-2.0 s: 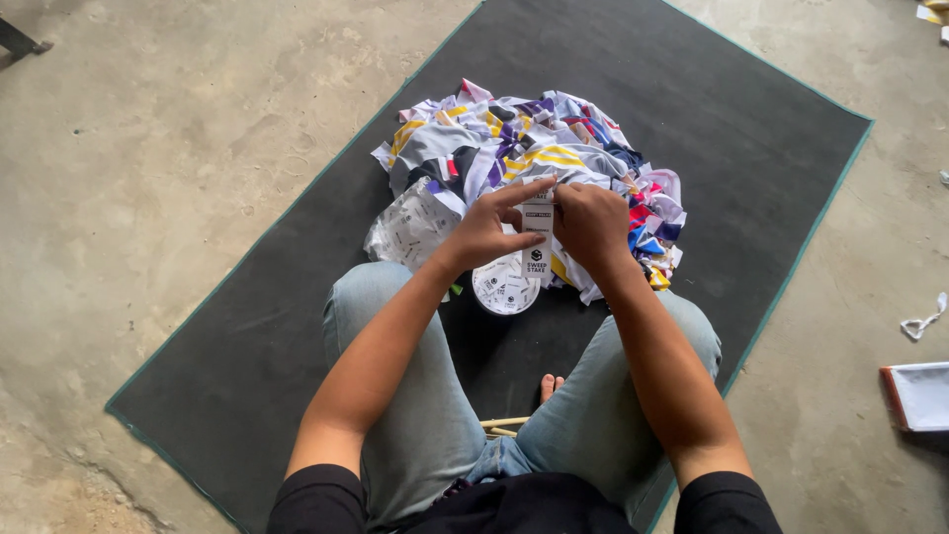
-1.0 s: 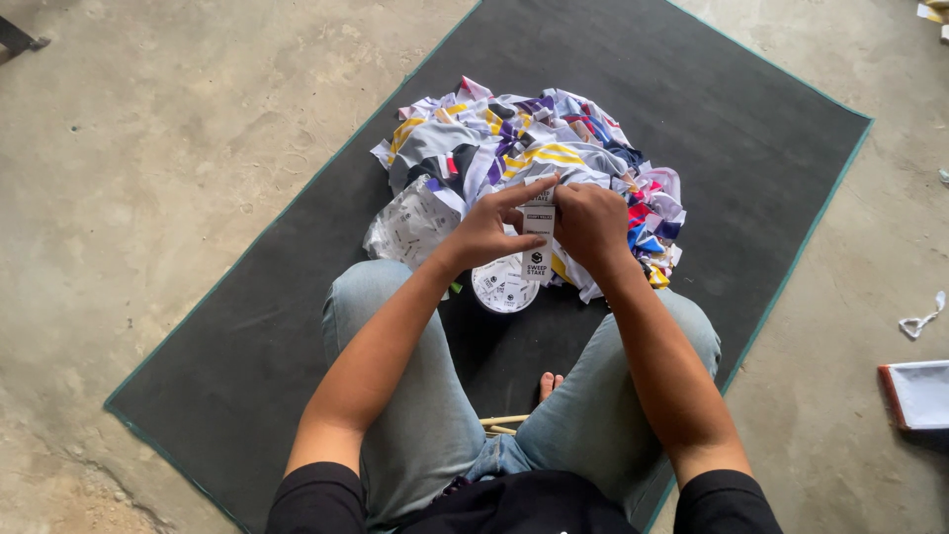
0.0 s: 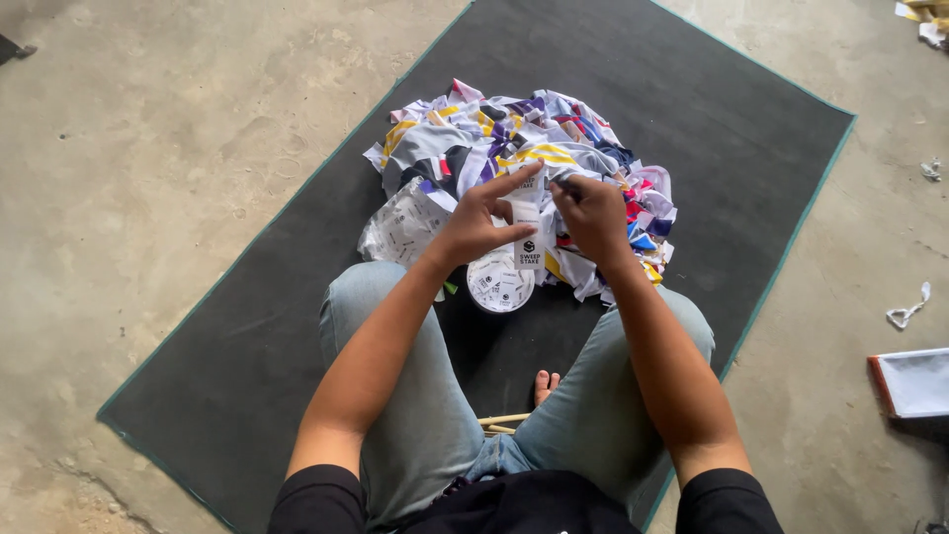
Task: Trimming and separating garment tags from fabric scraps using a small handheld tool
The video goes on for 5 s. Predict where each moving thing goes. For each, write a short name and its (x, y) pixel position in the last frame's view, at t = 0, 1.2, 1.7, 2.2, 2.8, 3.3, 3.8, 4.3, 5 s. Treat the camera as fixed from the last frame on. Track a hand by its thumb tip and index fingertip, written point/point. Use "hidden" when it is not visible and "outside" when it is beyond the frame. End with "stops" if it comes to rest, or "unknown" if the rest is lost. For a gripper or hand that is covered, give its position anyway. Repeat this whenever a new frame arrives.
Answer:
black thread snips: (566, 187) (562, 201) (525, 277) (532, 280) (523, 223) (576, 152) (681, 116) (605, 136) (547, 183)
white printed label ribbon: (528, 223) (502, 247) (503, 261) (499, 260) (478, 222) (497, 184) (585, 165) (561, 188) (523, 226)
left hand: (535, 229)/(537, 161) (511, 206)/(511, 152) (498, 186)/(492, 138) (489, 181)/(480, 142) (494, 195)/(501, 166) (524, 217)/(529, 202) (531, 225)/(537, 214) (512, 228)/(489, 187) (519, 215)/(517, 208)
right hand: (549, 187)/(564, 206) (551, 216)/(558, 216) (508, 292)/(515, 289) (513, 286)/(521, 284) (500, 214)/(506, 216) (549, 152)/(535, 129) (640, 128)/(629, 108) (568, 148)/(565, 132) (514, 201)/(503, 174)

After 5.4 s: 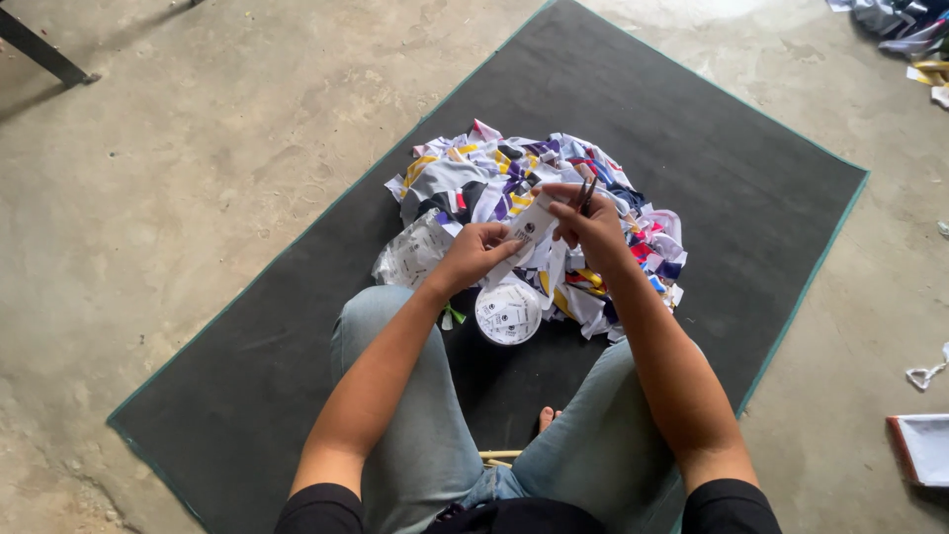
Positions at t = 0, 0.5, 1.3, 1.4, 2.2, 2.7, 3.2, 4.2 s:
black thread snips: (584, 196) (589, 195) (564, 211) (565, 213) (567, 213) (561, 216) (560, 220) (551, 216)
left hand: (526, 246)/(524, 246) (526, 252)/(529, 243) (513, 234)/(512, 222) (517, 233)/(516, 220) (534, 226)/(529, 215) (530, 227)/(528, 215) (524, 237)/(522, 225) (523, 237)/(519, 226)
right hand: (549, 203)/(544, 181) (555, 204)/(547, 184) (533, 230)/(533, 201) (532, 234)/(534, 203) (535, 229)/(542, 200) (528, 230)/(536, 200) (532, 236)/(530, 205) (526, 229)/(517, 199)

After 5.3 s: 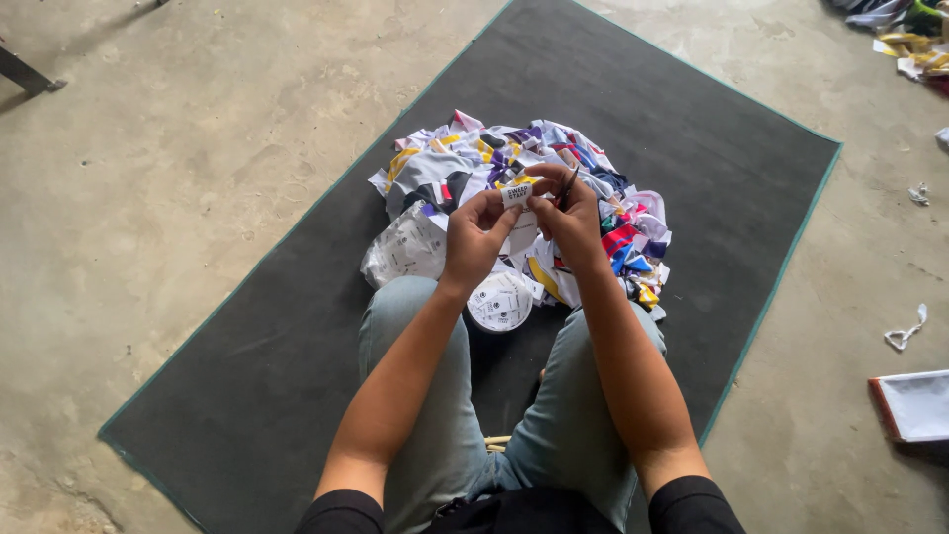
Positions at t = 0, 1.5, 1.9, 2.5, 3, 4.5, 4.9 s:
black thread snips: (566, 190) (572, 200) (575, 203) (584, 206) (639, 210) (585, 221) (587, 228)
white printed label ribbon: (517, 206) (529, 204) (529, 212) (538, 217) (590, 229) (540, 230) (543, 232)
left hand: (524, 210)/(516, 194) (531, 216)/(524, 197) (534, 221)/(529, 203) (480, 215)/(478, 201) (477, 214)/(477, 202) (529, 239)/(493, 182) (539, 240)/(524, 189)
right hand: (533, 198)/(531, 168) (537, 208)/(546, 185) (538, 208)/(545, 186) (550, 209)/(556, 189) (604, 212)/(612, 195) (556, 220)/(559, 199) (557, 222)/(561, 203)

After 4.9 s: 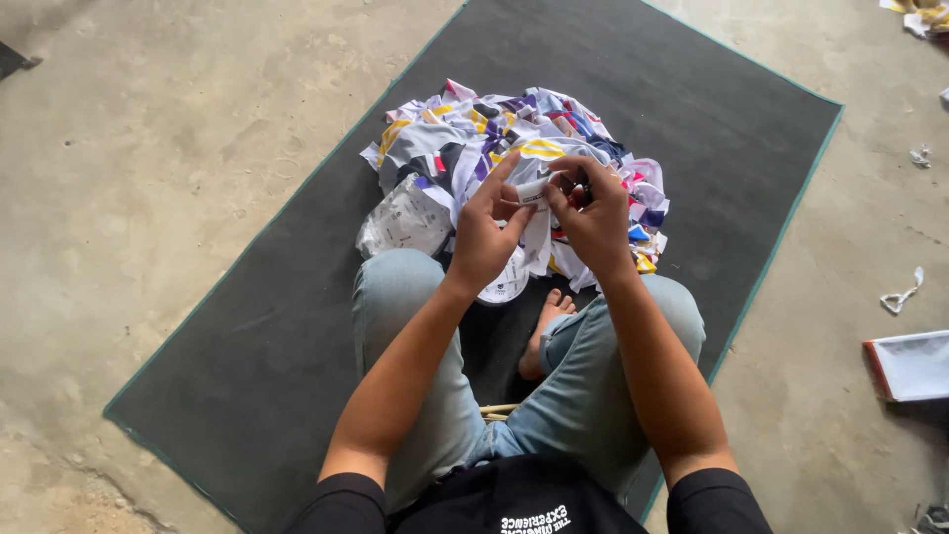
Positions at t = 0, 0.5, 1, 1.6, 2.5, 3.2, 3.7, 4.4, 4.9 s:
black thread snips: (578, 193) (562, 204) (597, 205) (593, 220) (587, 198) (599, 185) (569, 189) (557, 84) (524, 88)
white printed label ribbon: (534, 199) (510, 196) (515, 202) (557, 216) (527, 194) (510, 199) (528, 198) (528, 97) (496, 121)
left hand: (531, 207)/(513, 154) (508, 201)/(499, 153) (515, 208)/(507, 164) (556, 220)/(560, 174) (532, 196)/(519, 152) (515, 191)/(502, 147) (524, 205)/(522, 151) (532, 93)/(539, 57) (497, 104)/(498, 71)
right hand: (548, 188)/(551, 168) (549, 204)/(548, 176) (591, 209)/(590, 185) (583, 226)/(579, 197) (571, 201)/(578, 185) (570, 184)/(578, 171) (536, 199)/(542, 188) (524, 95)/(539, 104) (498, 109)/(511, 111)

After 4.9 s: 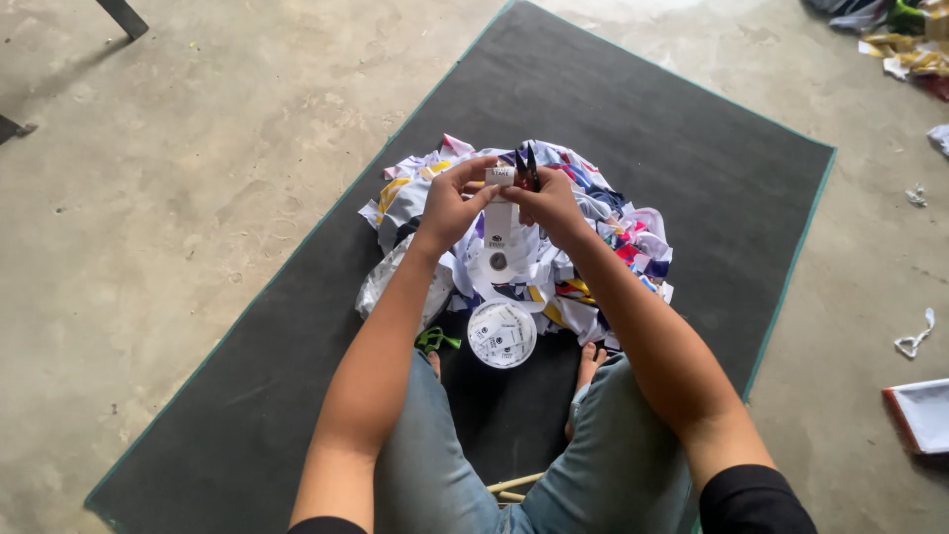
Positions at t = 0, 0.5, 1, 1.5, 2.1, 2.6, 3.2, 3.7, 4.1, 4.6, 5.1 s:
black thread snips: (526, 169) (573, 194) (565, 190) (552, 204) (566, 203) (556, 214) (547, 220) stops
white printed label ribbon: (498, 202) (536, 216) (513, 221) (497, 224) (499, 217) (520, 237) stops
left hand: (499, 187)/(500, 155) (532, 216)/(535, 174) (509, 210)/(516, 175) (494, 208)/(502, 177) (502, 206)/(501, 161) (523, 233)/(525, 177) stops
right hand: (500, 190)/(513, 191) (540, 214)/(547, 208) (537, 206)/(542, 197) (533, 213)/(543, 220) (556, 213)/(572, 216) (561, 221)/(564, 218) (549, 223)/(553, 221) stops

